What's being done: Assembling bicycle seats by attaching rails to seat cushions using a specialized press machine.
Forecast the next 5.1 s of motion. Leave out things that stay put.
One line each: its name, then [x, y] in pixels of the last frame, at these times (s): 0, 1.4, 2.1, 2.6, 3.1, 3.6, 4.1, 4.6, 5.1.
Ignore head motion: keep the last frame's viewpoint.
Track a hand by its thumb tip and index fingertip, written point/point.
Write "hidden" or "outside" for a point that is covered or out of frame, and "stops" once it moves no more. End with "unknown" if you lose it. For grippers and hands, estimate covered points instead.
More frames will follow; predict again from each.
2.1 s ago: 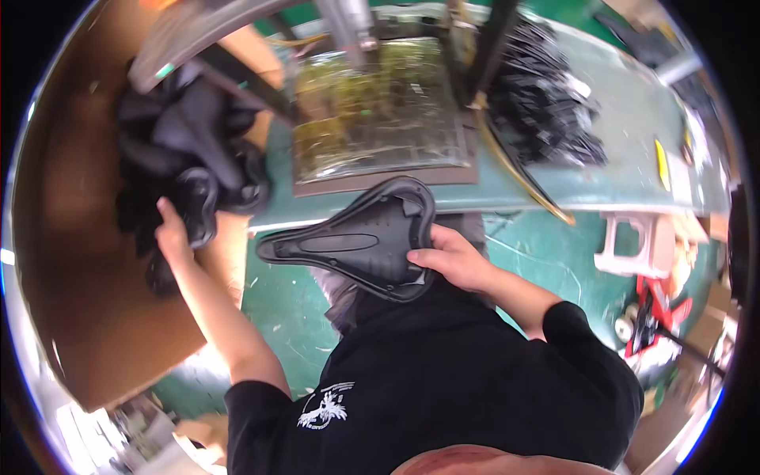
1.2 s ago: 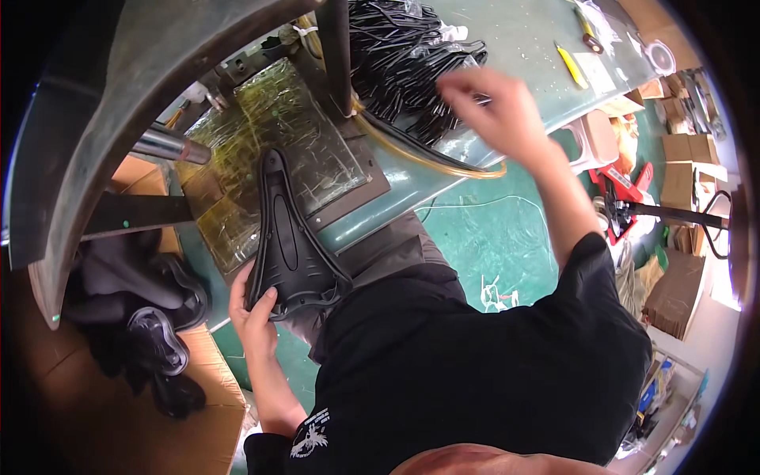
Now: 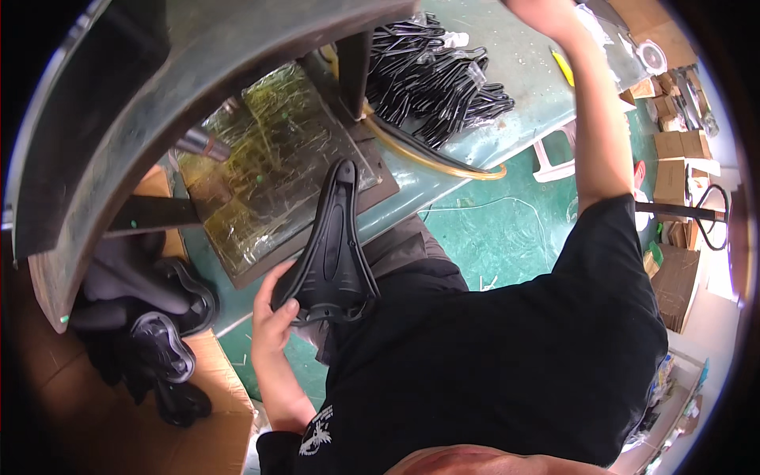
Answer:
black bicycle saddle: [331, 259] [363, 286] [365, 283] [364, 290] [334, 290] [263, 164] [263, 159] [301, 197] [487, 32]
black metal saddle rail: hidden [388, 304] [398, 301] [399, 311] [345, 281] [252, 149] [256, 153] [267, 185] hidden
left hand: [295, 303]/[291, 261] [324, 325]/[331, 280] [325, 318]/[335, 276] [332, 321]/[340, 282] [301, 320]/[305, 275] [263, 180]/[257, 190] [257, 172]/[236, 174] [259, 217]/[257, 210] [319, 313]/[321, 297]
right hand: outside [385, 301]/[376, 291] [398, 300]/[388, 283] [398, 310]/[385, 291] [346, 291]/[320, 267] [286, 177]/[278, 150] [260, 165]/[278, 119] [349, 173]/[319, 131] [481, 10]/[472, 12]

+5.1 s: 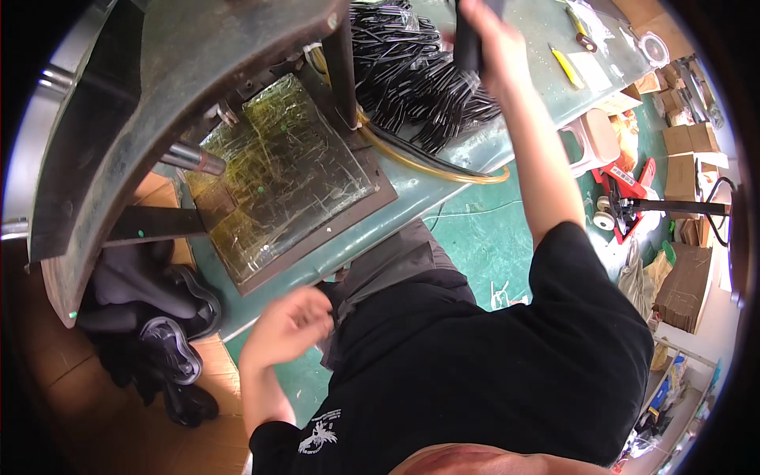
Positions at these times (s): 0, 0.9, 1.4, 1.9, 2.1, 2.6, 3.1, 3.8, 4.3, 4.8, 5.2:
left hand: [317, 318]/[320, 303] [399, 420]/[398, 412] [363, 420]/[367, 412] [371, 418]/[375, 410] [359, 414]/[364, 406] [345, 415]/[350, 407] [349, 419]/[352, 409] [229, 367]/[226, 363] [172, 357]/[165, 369] [174, 367]/[176, 361] [200, 390]/[187, 366]
right hand: [464, 11]/[457, 15] [423, 29]/[410, 26] [405, 24]/[389, 19] [419, 57]/[412, 47] [502, 266]/[495, 267] [484, 333]/[483, 332] [493, 322]/[491, 319] [454, 230]/[442, 221] [472, 56]/[455, 48] [475, 62]/[450, 50] [469, 49]/[456, 39]

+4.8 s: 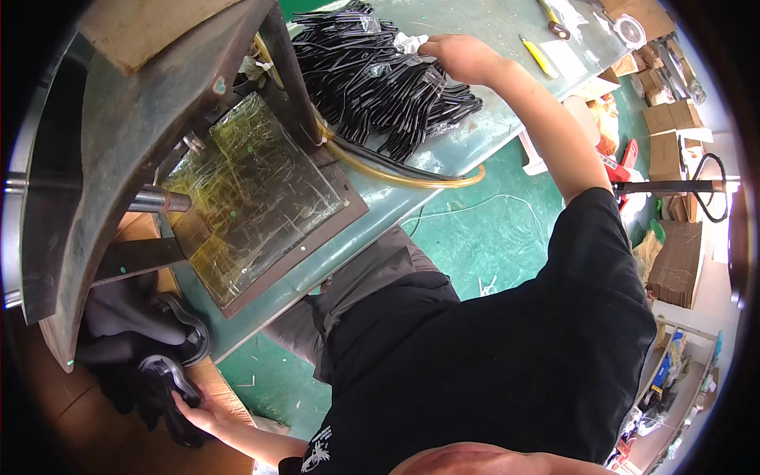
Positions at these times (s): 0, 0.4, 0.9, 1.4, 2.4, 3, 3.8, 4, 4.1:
black bicycle saddle: [166, 378] [171, 381] [234, 325] [254, 316] [288, 296] [326, 320] [329, 325] [329, 329] [322, 329]
black metal saddle rail: hidden hidden hidden hidden [341, 251] [363, 326] [358, 339] [359, 346] [352, 341]
left hand: [171, 391]/[172, 384] [198, 412]/[182, 389] [249, 368]/[223, 334] [262, 364]/[239, 326] [267, 319]/[263, 282] [292, 337]/[302, 303] [310, 346]/[315, 307] [318, 348]/[320, 309] [312, 344]/[314, 307]
right hand: [447, 62]/[421, 52] [440, 49]/[426, 40] [423, 62]/[387, 54] [412, 54]/[395, 43] [373, 275]/[334, 234] [365, 313]/[350, 310] [353, 331]/[344, 326] [354, 339]/[356, 330] [343, 337]/[338, 332]

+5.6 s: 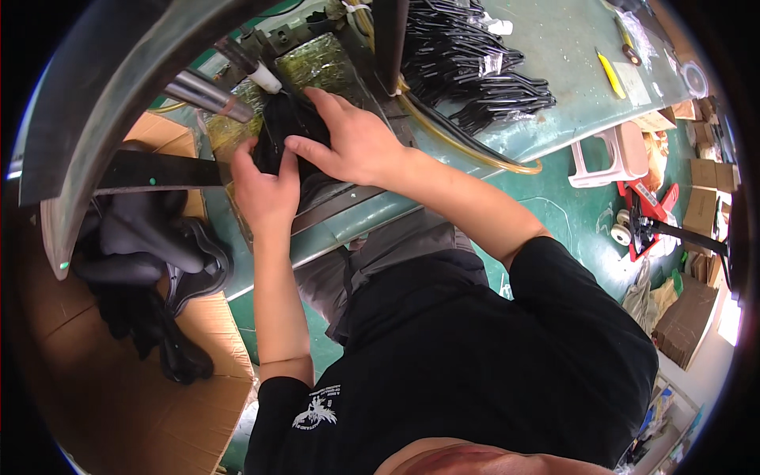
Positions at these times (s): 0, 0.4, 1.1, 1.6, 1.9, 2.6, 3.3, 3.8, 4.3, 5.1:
black bicycle saddle: [291, 137] [363, 211] hidden hidden hidden hidden hidden hidden hidden hidden
black metal saddle rail: [279, 128] [327, 192] hidden hidden hidden hidden hidden hidden hidden hidden
black bicycle saddle: [142, 232] [142, 232] [142, 232] [142, 232] [167, 263] [301, 254] [328, 278] [356, 258] [378, 271] [380, 274]
black metal saddle rail: hidden hidden hidden hidden hidden hidden [469, 191] [376, 274] [400, 290] [398, 303]
left hand: [284, 151]/[252, 141] [318, 194]/[311, 171] [179, 252]/[165, 252] [170, 243]/[153, 257] [209, 290]/[211, 244] [261, 242]/[233, 216] [311, 293]/[284, 280] [316, 278]/[306, 258] [326, 296]/[338, 259] [341, 300]/[351, 260]
right hand: [292, 146]/[316, 92] [404, 163]/[379, 109] [506, 46]/[489, 31] [511, 67]/[504, 58] [526, 63]/[511, 42] [487, 45]/[470, 31] [472, 201]/[443, 165] [379, 254]/[361, 246] [403, 273]/[394, 262] [391, 296]/[388, 285]

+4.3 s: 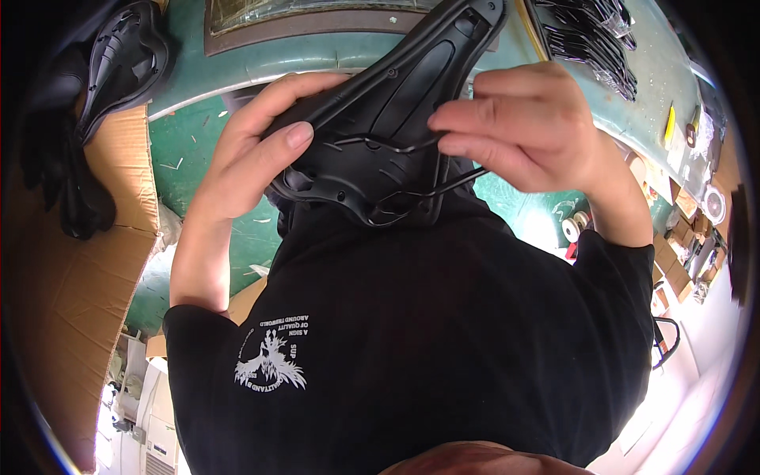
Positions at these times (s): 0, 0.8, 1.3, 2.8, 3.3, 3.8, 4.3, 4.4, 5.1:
black bicycle saddle: [380, 125] [389, 125] [385, 111] outside [538, 115] hidden hidden hidden hidden
black metal saddle rail: [433, 164] [422, 182] [406, 182] outside [485, 28] hidden hidden hidden hidden
black metal saddle rail: hidden hidden hidden hidden hidden hidden [631, 27] [646, 24] [592, 100]
left hand: [307, 127]/[341, 81] [327, 143]/[362, 91] [334, 143]/[357, 87] outside [422, 3]/outside [244, 13]/outside unknown
right hand: [448, 143]/[447, 121] [413, 167]/[420, 148] [393, 166]/[431, 142] outside [533, 33]/[552, 3] unknown

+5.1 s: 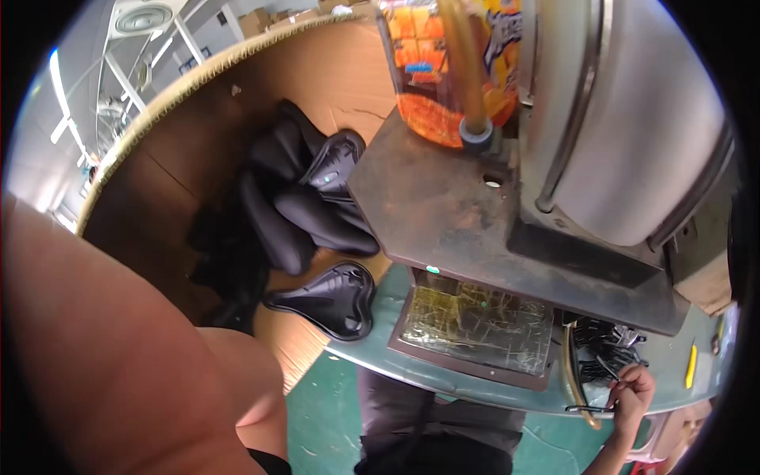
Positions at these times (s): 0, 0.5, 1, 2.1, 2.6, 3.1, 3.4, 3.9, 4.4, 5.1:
black bicycle saddle: [332, 299] [332, 299] [335, 291] [448, 413] [450, 410] [455, 413] [454, 414] [452, 414] [463, 389] [493, 281]
black metal saddle rail: [603, 392] [600, 373] [514, 382] [475, 440] [481, 440] [472, 445] [462, 445] [458, 442] [470, 394] [498, 266]
left hand: [229, 468]/outside [273, 324]/[260, 311] [324, 319]/[326, 309] [415, 413]/[438, 390] [413, 412]/[434, 387] [415, 419]/[437, 392] [422, 423]/[445, 398] [425, 426]/[448, 399] [418, 386]/[435, 365] [484, 281]/[472, 285]
right hand: [617, 389]/[624, 384] [602, 363]/[595, 352] [527, 375]/[522, 367] [488, 432]/[490, 418] [495, 431]/[496, 415] [482, 439]/[481, 422] [470, 438]/[469, 424] [462, 431]/[464, 419] [474, 396]/[483, 365] [500, 295]/[514, 269]

